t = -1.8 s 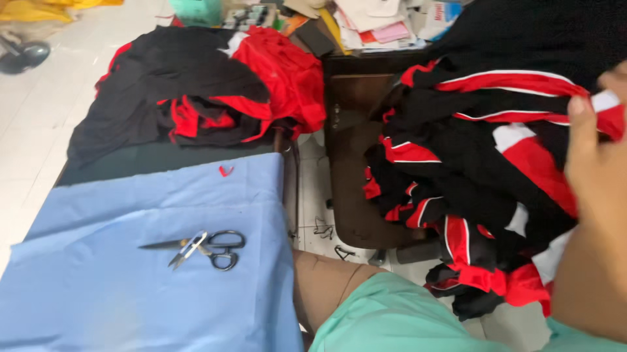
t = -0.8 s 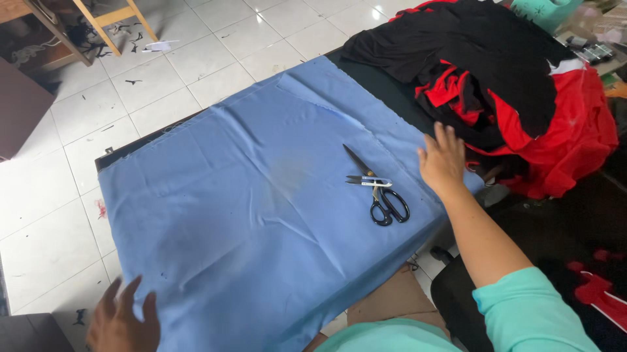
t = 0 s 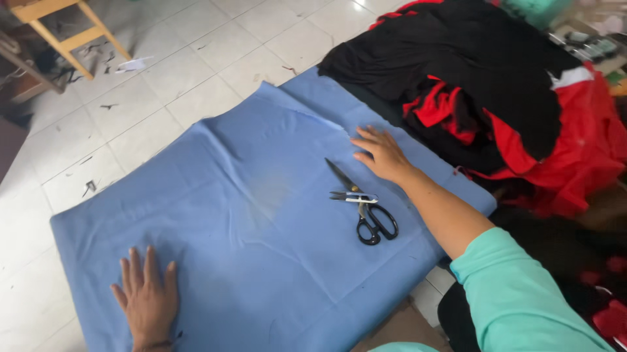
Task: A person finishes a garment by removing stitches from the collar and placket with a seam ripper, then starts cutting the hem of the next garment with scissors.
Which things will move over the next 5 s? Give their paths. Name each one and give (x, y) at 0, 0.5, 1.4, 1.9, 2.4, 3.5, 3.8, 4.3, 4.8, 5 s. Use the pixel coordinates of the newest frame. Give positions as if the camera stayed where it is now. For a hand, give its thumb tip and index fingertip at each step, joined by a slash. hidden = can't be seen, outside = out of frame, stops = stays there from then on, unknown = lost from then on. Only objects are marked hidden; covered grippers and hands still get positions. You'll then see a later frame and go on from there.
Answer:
red, white and black polo shirt: (509, 78) (506, 67) (236, 252) (230, 237) (190, 272) (209, 271) stops
light blue cloth: (260, 225) (241, 340) stops
left hand: (174, 265)/(150, 245) (204, 336)/(180, 323) outside (126, 338)/(137, 312) outside outside outside outside/(288, 339) outside outside
right hand: (360, 149)/(355, 136) (540, 44)/(535, 47) (322, 251)/(307, 251) (325, 143)/(306, 145) (357, 263)/(347, 255) (444, 126)/(434, 127) (445, 157)/(437, 153) outside outside (302, 334)/(293, 331)

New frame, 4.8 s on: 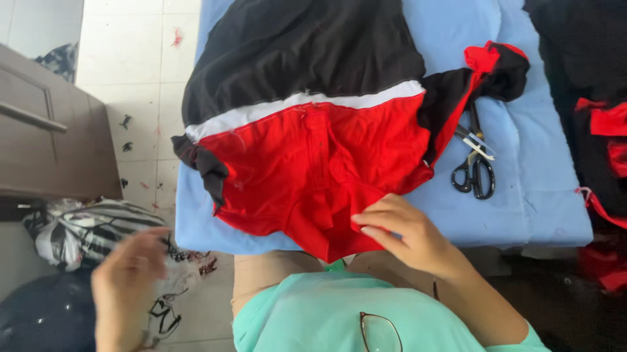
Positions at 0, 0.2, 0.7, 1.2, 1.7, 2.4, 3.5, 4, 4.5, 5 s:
small thread snips: (475, 144) (475, 144) (475, 144) (475, 144) (475, 144) (494, 128) (270, 142) (283, 148) (472, 158) (536, 153)
black tailor's scissors: (475, 162) (475, 162) (475, 162) (475, 162) (475, 162) (475, 162) (475, 162) (475, 162) (475, 162) (531, 137)
left hand: (148, 244)/(170, 255) outside (256, 176)/(248, 162) (160, 195)/(156, 193) (192, 178)/(196, 166) (222, 137)/(228, 139) (89, 180)/(94, 181) (79, 295)/(69, 301) (99, 235)/(102, 239) (120, 216)/(108, 211)
right hand: (367, 227)/(357, 217) (394, 203)/(388, 195) (315, 207)/(308, 172) (337, 214)/(333, 179) (390, 188)/(390, 174) (497, 133)/(496, 133) (267, 149)/(269, 140) (275, 153)/(278, 139) (458, 141)/(458, 141) (521, 146)/(545, 137)

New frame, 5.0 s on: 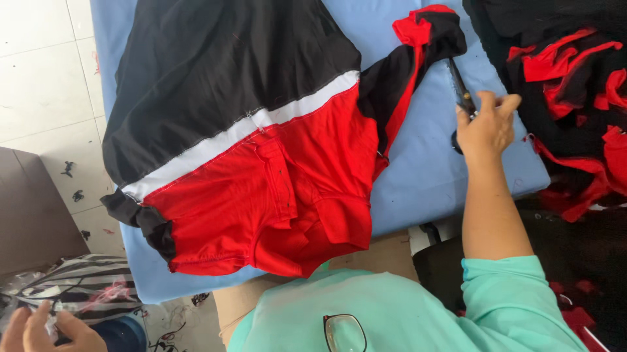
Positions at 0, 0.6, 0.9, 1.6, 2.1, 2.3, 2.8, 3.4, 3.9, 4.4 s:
red, white and black polo shirt: (253, 125) (262, 123) (262, 137) stops
small thread snips: (472, 114) (488, 100) (376, 169) (388, 181) (402, 191) (390, 220) (314, 245) (317, 240) stops
black tailor's scissors: (464, 100) (481, 92) (487, 118) stops
tuft of red thread: hidden hidden hidden hidden (121, 284) (121, 284) (143, 266) (120, 278) (23, 346) outside
left hand: (61, 302)/(44, 302) (234, 260)/(235, 257) (114, 262)/(107, 248) (118, 250)/(106, 244) (84, 291)/(71, 271) (230, 267)/(233, 263) (266, 271)/(271, 261) (113, 299)/(108, 299) outside outside
right hand: (458, 111)/(476, 97) (482, 102)/(490, 94) (365, 158)/(365, 147) (375, 176)/(379, 173) (383, 185)/(381, 177) (365, 219)/(360, 208) (302, 237)/(305, 233) stops

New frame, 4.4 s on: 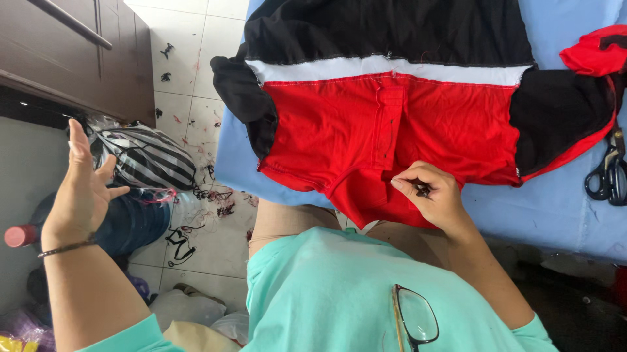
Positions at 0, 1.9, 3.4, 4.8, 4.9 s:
small thread snips: (419, 187) (216, 198) (379, 167) (393, 157) (392, 157)
right hand: (394, 183)/(395, 183) (211, 206)/(193, 194) (375, 164)/(376, 161) (392, 163)/(396, 155) (389, 163)/(394, 157)

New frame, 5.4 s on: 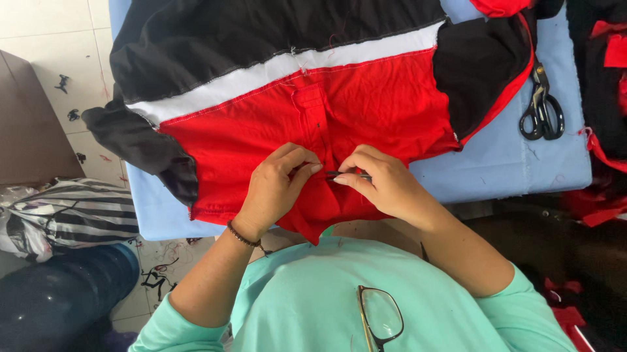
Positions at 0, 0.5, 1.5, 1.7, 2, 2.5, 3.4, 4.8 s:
small thread snips: (347, 175) (362, 172) (336, 165) (333, 166) (334, 164) (332, 166) (343, 132) (338, 130)
left hand: (318, 167)/(318, 166) (260, 162)/(260, 159) (323, 187)/(325, 183) (321, 189)/(325, 185) (320, 190)/(323, 187) (321, 189)/(323, 183) (318, 114)/(315, 114) (282, 111)/(281, 111)
right hand: (340, 179)/(343, 174) (352, 176)/(355, 168) (338, 168)/(342, 163) (339, 167)/(341, 165) (337, 169)/(342, 163) (336, 169)/(339, 165) (343, 137)/(346, 129) (340, 132)/(344, 127)

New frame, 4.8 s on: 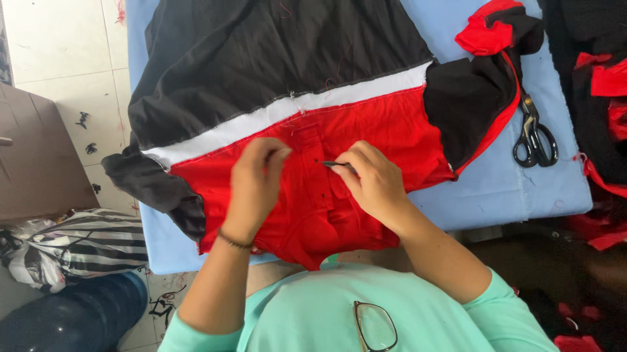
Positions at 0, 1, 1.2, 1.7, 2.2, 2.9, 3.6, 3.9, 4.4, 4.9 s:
small thread snips: (335, 164) (371, 183) (371, 182) (372, 180) (348, 106) (301, 80) (363, 63) (364, 57) (346, 101) (352, 106)
left hand: (281, 150)/(281, 149) (324, 231)/(315, 236) (251, 187)/(250, 179) (280, 109)/(282, 99) (281, 75)/(283, 78) (279, 69)/(280, 74) (330, 61)/(327, 62) (134, 66)/(130, 63) (290, 132)/(295, 123) (301, 101)/(300, 102)
right hand: (337, 166)/(340, 162) (360, 187)/(365, 178) (360, 188)/(365, 177) (359, 187)/(365, 176) (337, 114)/(337, 108) (294, 83)/(295, 83) (364, 61)/(363, 65) (370, 60)/(367, 66) (340, 103)/(342, 99) (342, 108)/(343, 104)

